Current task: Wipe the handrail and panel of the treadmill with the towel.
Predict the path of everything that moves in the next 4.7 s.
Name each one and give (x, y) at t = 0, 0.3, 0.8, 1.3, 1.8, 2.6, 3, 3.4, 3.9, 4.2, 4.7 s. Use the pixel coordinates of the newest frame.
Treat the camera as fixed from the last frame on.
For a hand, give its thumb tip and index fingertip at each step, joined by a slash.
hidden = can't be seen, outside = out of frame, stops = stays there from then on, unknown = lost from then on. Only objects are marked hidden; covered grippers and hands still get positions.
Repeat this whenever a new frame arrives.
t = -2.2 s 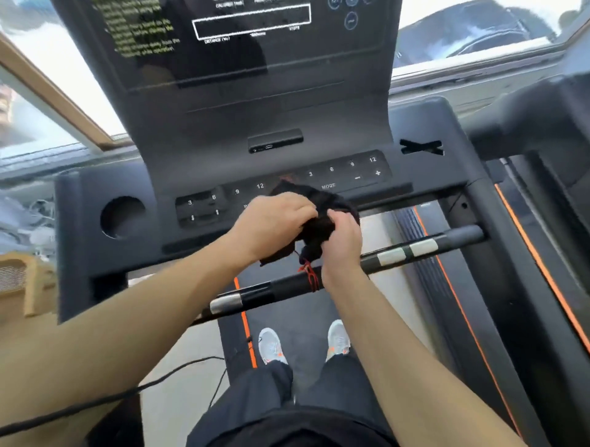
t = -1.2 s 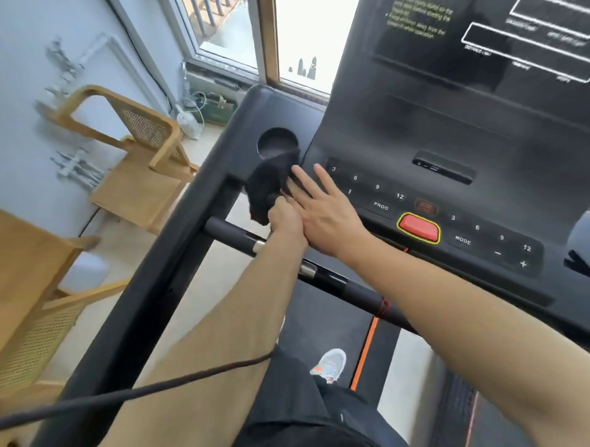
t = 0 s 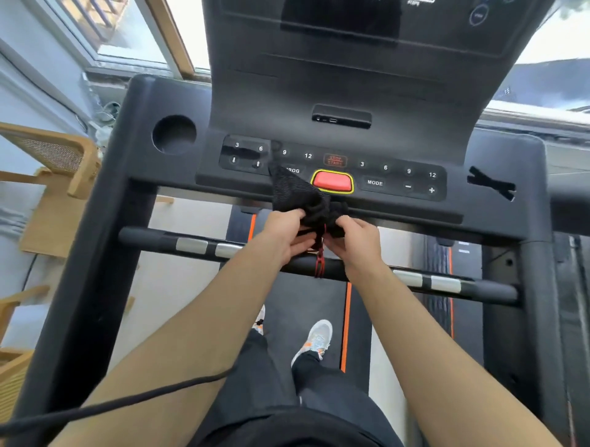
black towel: (304, 199) (296, 202) (330, 218) (327, 218) (516, 216) (557, 199) (504, 202) (510, 237) (518, 259) (525, 316) (526, 295)
left hand: (305, 215)/(308, 215) (281, 193)/(285, 198) (310, 221)/(317, 214) (302, 212)/(303, 208) (543, 151)/(515, 193) (576, 123)/(577, 114) (561, 171)/(530, 176) (558, 216)/(525, 219) (567, 229)/(540, 220) (579, 298)/(542, 282) (563, 267)/(536, 263)
right hand: (334, 226)/(329, 224) (317, 222)/(316, 219) (336, 227)/(341, 225) (350, 230)/(356, 222) (544, 202)/(508, 200) outside (547, 184)/(530, 198) (548, 229)/(531, 234) (556, 235)/(524, 232) (556, 306)/(527, 293) (560, 279)/(540, 267)

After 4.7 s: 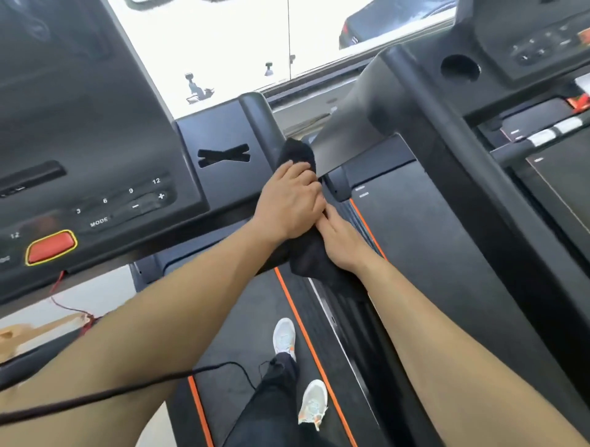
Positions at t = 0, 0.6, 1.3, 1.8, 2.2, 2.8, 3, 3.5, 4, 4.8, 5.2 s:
black towel: (312, 235) (309, 235) (314, 247) (339, 296) (373, 357) (388, 380) outside outside outside (409, 428) (354, 331)
left hand: (317, 194)/(311, 200) (293, 197)/(287, 196) (303, 210)/(286, 218) (329, 267)/(303, 253) (360, 340)/(328, 318) (370, 356)/(340, 330) outside/(386, 444) (417, 446)/(375, 407) outside (423, 394)/(404, 374) (342, 295)/(328, 269)
right hand: (314, 207)/(311, 203) (318, 204)/(320, 190) (326, 231)/(330, 207) (350, 296)/(353, 268) (384, 349)/(375, 318) (396, 381)/(387, 349) outside outside/(430, 422) outside (432, 426)/(428, 434) (363, 305)/(359, 296)

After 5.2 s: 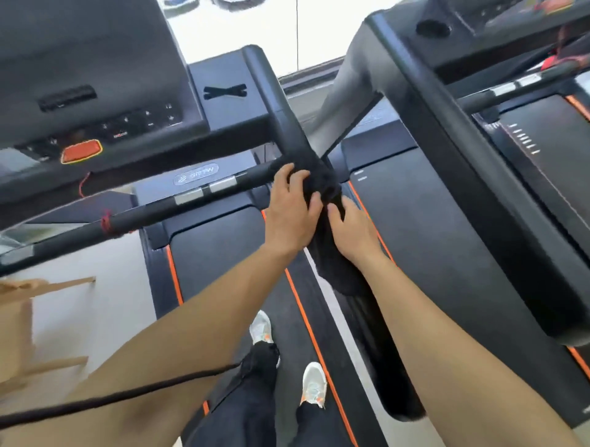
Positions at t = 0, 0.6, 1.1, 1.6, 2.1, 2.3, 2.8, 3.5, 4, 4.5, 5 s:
black towel: (324, 230) (234, 181) (254, 185) (251, 189) (233, 195) (222, 196) (207, 204) (183, 229) (177, 231) (169, 214) (143, 202)
left hand: (314, 194)/(305, 177) (205, 174)/(205, 172) (248, 200)/(238, 180) (236, 197)/(233, 187) (221, 202)/(215, 193) (212, 205)/(205, 200) (197, 211)/(188, 207) (171, 226)/(168, 218) (163, 229)/(163, 223) (159, 221)/(155, 213) (144, 240)/(138, 209)
right hand: (332, 206)/(331, 206) (257, 171)/(254, 153) (267, 196)/(259, 177) (261, 186)/(258, 181) (245, 194)/(241, 186) (231, 200)/(229, 192) (213, 206)/(214, 200) (183, 223)/(185, 218) (175, 226)/(178, 217) (169, 219)/(170, 211) (149, 230)/(148, 204)

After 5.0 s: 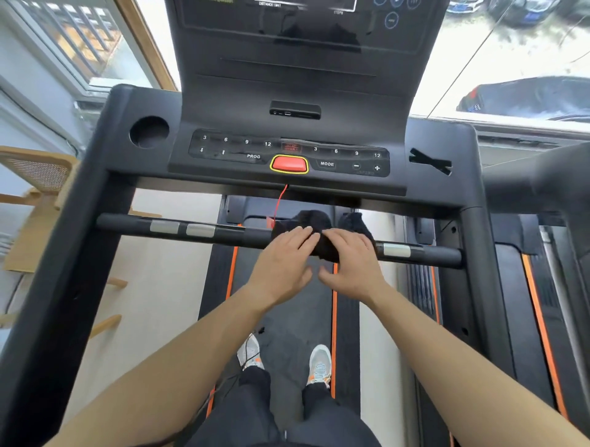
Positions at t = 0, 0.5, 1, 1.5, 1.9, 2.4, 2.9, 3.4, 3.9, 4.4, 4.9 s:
black towel: (322, 234) (319, 248) (241, 278) (226, 215) (236, 244) (230, 235) (212, 234) (184, 231) (168, 231) (164, 240) (160, 251)
left hand: (305, 267)/(312, 237) (302, 241)/(304, 230) (223, 263)/(214, 259) (209, 207)/(208, 184) (227, 249)/(222, 238) (216, 241)/(215, 231) (198, 239)/(196, 231) (170, 236)/(165, 227) (149, 222)/(151, 225) (154, 238)/(149, 227) (136, 244)/(141, 234)
right hand: (321, 267)/(322, 236) (327, 252)/(324, 232) (254, 266)/(261, 255) (243, 221)/(242, 193) (251, 252)/(252, 242) (245, 240)/(244, 234) (228, 241)/(226, 234) (199, 236)/(196, 230) (189, 239)/(181, 231) (168, 240)/(172, 234) (147, 247)/(154, 238)

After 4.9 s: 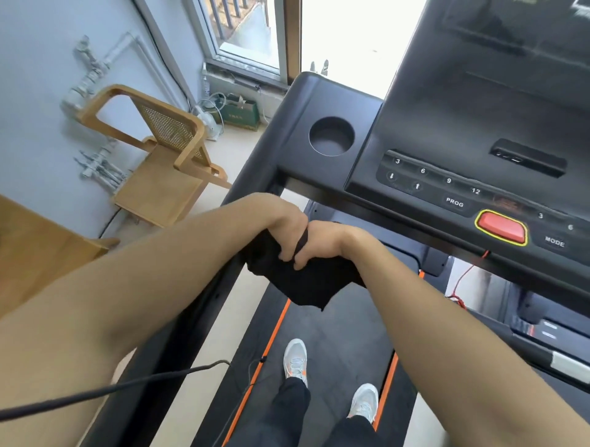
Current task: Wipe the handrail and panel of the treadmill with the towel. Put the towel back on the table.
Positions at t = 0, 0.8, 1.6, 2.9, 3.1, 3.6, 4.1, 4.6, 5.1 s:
black towel: (304, 274) (301, 266) outside outside hidden outside outside outside outside
left hand: (283, 258)/(289, 247) (269, 263)/(283, 254) outside unknown
right hand: (295, 266)/(296, 253) (301, 293)/(318, 236) outside unknown

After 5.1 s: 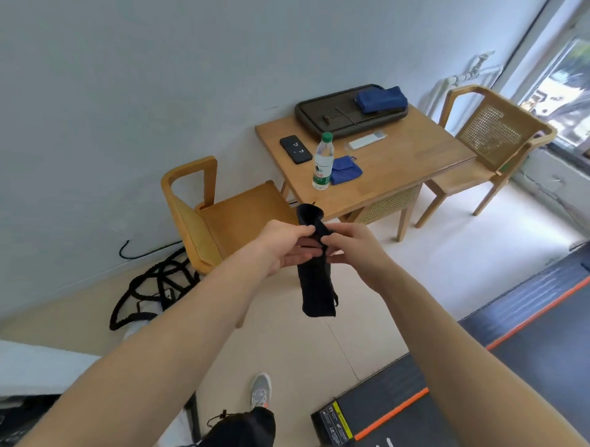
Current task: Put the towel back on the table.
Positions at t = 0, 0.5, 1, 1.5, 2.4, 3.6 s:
black towel: (316, 263) (337, 195) (420, 130) (411, 123) (383, 157) (375, 150)
left hand: (314, 228)/(317, 234) (338, 169)/(329, 158) (408, 119)/(407, 115) (407, 129)/(404, 128) (377, 153)/(366, 155) (375, 152)/(369, 150)
right hand: (321, 241)/(310, 236) (363, 172)/(356, 176) (436, 101)/(427, 104) (431, 122)/(424, 125) (395, 160)/(392, 156) (381, 149)/(375, 143)

